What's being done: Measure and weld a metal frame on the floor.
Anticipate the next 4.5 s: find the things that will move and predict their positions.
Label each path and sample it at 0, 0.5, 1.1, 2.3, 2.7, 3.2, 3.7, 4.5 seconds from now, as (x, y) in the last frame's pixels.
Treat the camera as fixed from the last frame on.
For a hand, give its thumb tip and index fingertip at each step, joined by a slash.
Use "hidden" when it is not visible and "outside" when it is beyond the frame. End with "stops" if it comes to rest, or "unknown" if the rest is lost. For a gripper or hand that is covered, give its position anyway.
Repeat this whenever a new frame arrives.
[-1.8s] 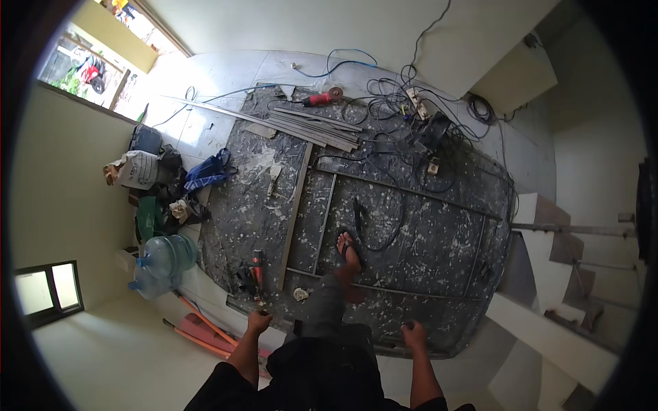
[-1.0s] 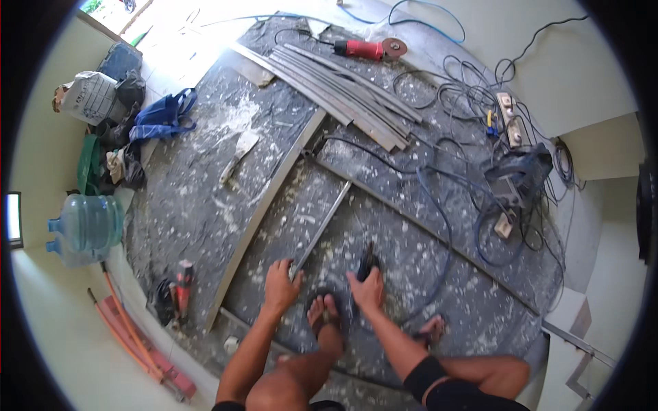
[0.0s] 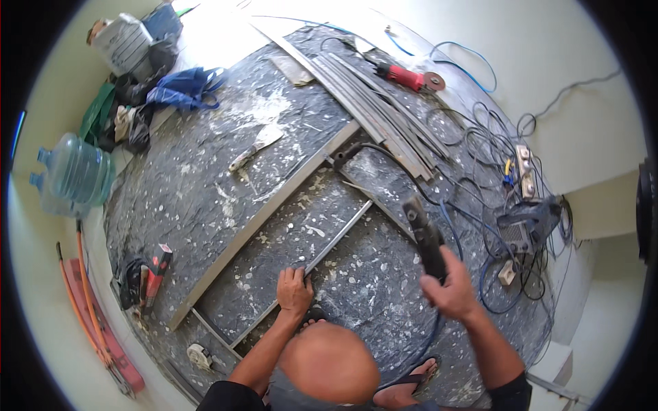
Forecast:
black welding electrode holder: (426, 238) (385, 144) (266, 226) (276, 319) (274, 323) (271, 323) (264, 328) (268, 339)
left hand: (307, 275)/(303, 268) (307, 279)/(303, 272) (297, 351)/(289, 350) (279, 285)/(284, 283) (282, 291)/(285, 278) (280, 289)/(285, 282) (285, 289)/(290, 285) (275, 290)/(282, 289)
right hand: (422, 277)/(427, 263) (418, 198)/(407, 171) (312, 280)/(303, 263) (295, 333)/(285, 320) (293, 336)/(280, 321) (291, 337)/(278, 323) (285, 344)/(280, 330) (293, 351)/(283, 341)

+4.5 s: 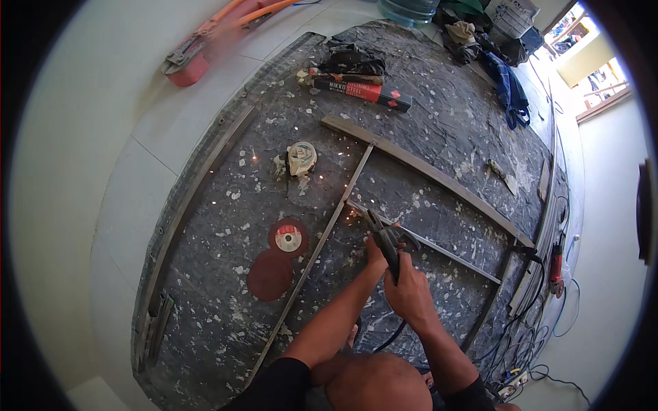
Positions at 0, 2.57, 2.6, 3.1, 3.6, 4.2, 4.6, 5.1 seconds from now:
right hand: (390, 274)/(398, 260) (385, 273)/(395, 261) (385, 273)/(395, 260) (384, 274)/(393, 261) (379, 271)/(391, 253) (386, 273)/(396, 261) (384, 270)/(397, 244) (381, 275)/(392, 265)

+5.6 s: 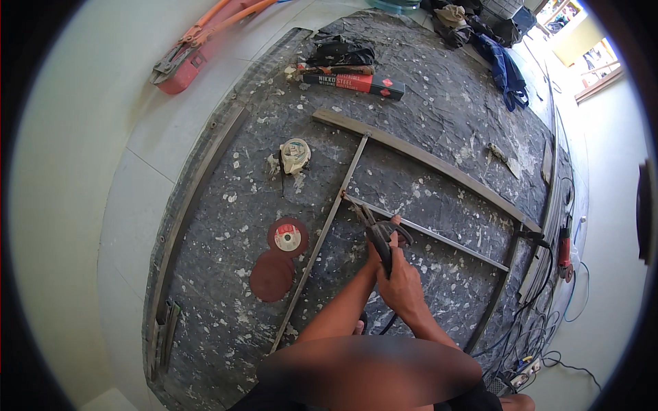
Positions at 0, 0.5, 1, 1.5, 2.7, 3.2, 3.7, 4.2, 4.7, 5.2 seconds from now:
right hand: (383, 268)/(396, 237) (379, 272)/(388, 255) (378, 270)/(392, 244) (380, 267)/(390, 249) (379, 266)/(390, 249) (378, 266)/(390, 249) (381, 265)/(391, 253) (380, 266)/(394, 238) (386, 263)/(399, 237) (379, 263)/(389, 250)

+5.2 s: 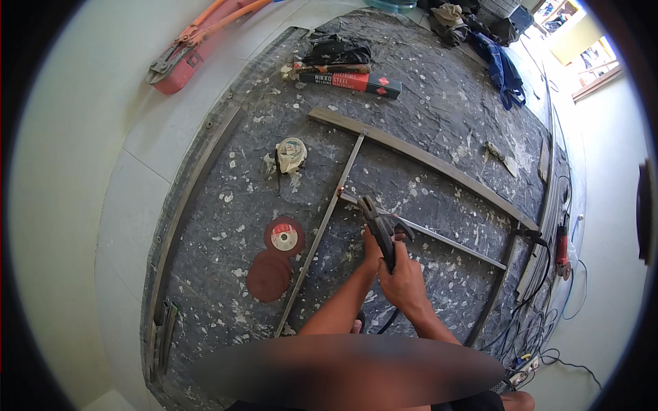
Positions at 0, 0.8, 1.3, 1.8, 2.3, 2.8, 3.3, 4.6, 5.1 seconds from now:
left hand: (391, 221)/(393, 224) (395, 217)/(398, 223) (398, 215)/(394, 231) (401, 215)/(400, 231) (399, 213)/(400, 233) (404, 214)/(403, 232) (398, 214)/(398, 233) (400, 215)/(398, 232) (401, 218)/(399, 226)

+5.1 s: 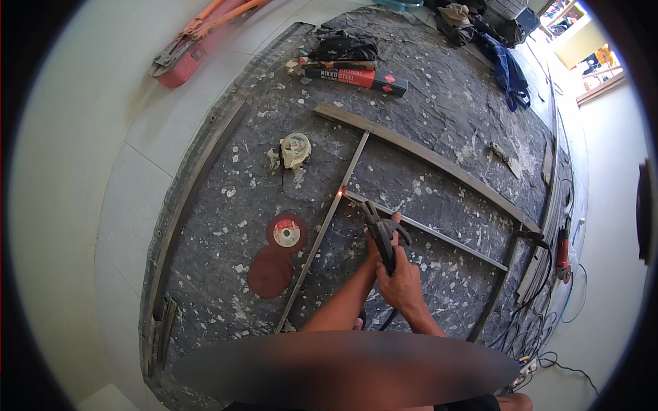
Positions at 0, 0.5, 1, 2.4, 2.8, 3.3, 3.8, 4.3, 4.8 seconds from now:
black welding electrode holder: (381, 236) (385, 236) (382, 236) (382, 231) (381, 232) (382, 231) (381, 231) (442, 229) (555, 275)
left hand: (398, 216)/(396, 224) (399, 211)/(395, 228) (396, 214)/(394, 223) (398, 215)/(396, 227) (395, 216)/(393, 227) (396, 214)/(396, 225) (397, 215)/(395, 223) (402, 214)/(403, 224) (425, 233)/(424, 230)
right hand: (381, 264)/(391, 252) (384, 263)/(394, 256) (379, 262)/(390, 254) (382, 261)/(399, 228) (379, 261)/(398, 226) (382, 259)/(396, 239) (380, 259)/(397, 227) (424, 255)/(432, 251) (537, 288)/(538, 284)

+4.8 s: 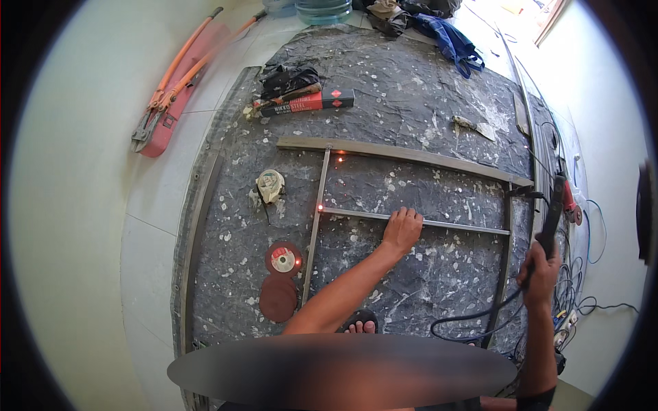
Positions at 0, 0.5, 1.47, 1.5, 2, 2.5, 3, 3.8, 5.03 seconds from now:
black welding electrode holder: (551, 221) (602, 278) (545, 332) (545, 333) (539, 333) (518, 343) (523, 329) (523, 329) hidden
loose square steel tube: hidden hidden (556, 205) (556, 205) (556, 205) (556, 205) (556, 205) (557, 208) (433, 295)
left hand: (415, 224)/(414, 222) (402, 223)/(402, 221) (384, 213)/(385, 205) (382, 213)/(383, 205) (386, 213)/(386, 204) (385, 266)/(396, 245) (331, 330)/(333, 310) (295, 366)/(283, 355) (402, 310)/(430, 282)
right hand: (537, 241)/(538, 237) (591, 291)/(590, 288) (524, 340)/(525, 333) (523, 340)/(524, 334) (518, 342)/(519, 335) (495, 351)/(495, 354) (504, 339)/(510, 339) (548, 240)/(549, 239) (493, 328)/(500, 318)

